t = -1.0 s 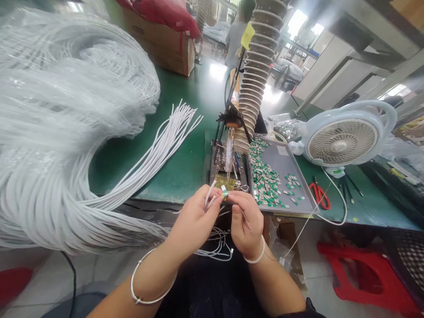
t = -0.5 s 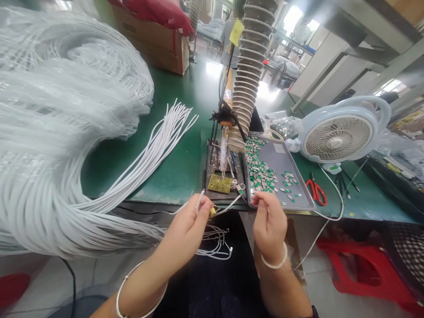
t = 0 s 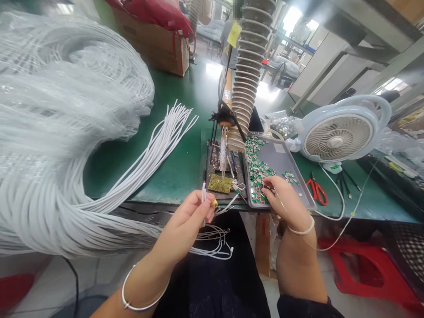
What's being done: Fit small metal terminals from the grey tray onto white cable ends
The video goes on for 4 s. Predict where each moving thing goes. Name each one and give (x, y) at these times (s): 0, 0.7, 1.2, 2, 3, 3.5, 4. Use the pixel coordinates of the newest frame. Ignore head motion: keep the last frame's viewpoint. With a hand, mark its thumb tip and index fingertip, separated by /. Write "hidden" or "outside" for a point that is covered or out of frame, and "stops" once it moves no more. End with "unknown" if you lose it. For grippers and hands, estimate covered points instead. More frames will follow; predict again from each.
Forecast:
white cable: (203, 194) (204, 198) (208, 203) (206, 204) (206, 193) (207, 190) (206, 190)
small green connector terminal: hidden (244, 193) (229, 194) (226, 193) (226, 185) (227, 181) (226, 180)
thin solder wire: (339, 237) (316, 250) (303, 242) (303, 244) (290, 228) (288, 225) (288, 224)
left hand: (186, 200)/(192, 202) (196, 195)/(196, 202) (201, 195)/(199, 205) (200, 197)/(196, 206) (201, 187)/(193, 197) (201, 183)/(193, 193) (201, 182)/(193, 194)
right hand: (241, 188)/(238, 183) (232, 193)/(228, 192) (212, 196)/(209, 195) (215, 203)/(209, 191) (211, 201)/(203, 193) (210, 196)/(203, 188) (210, 196)/(202, 187)

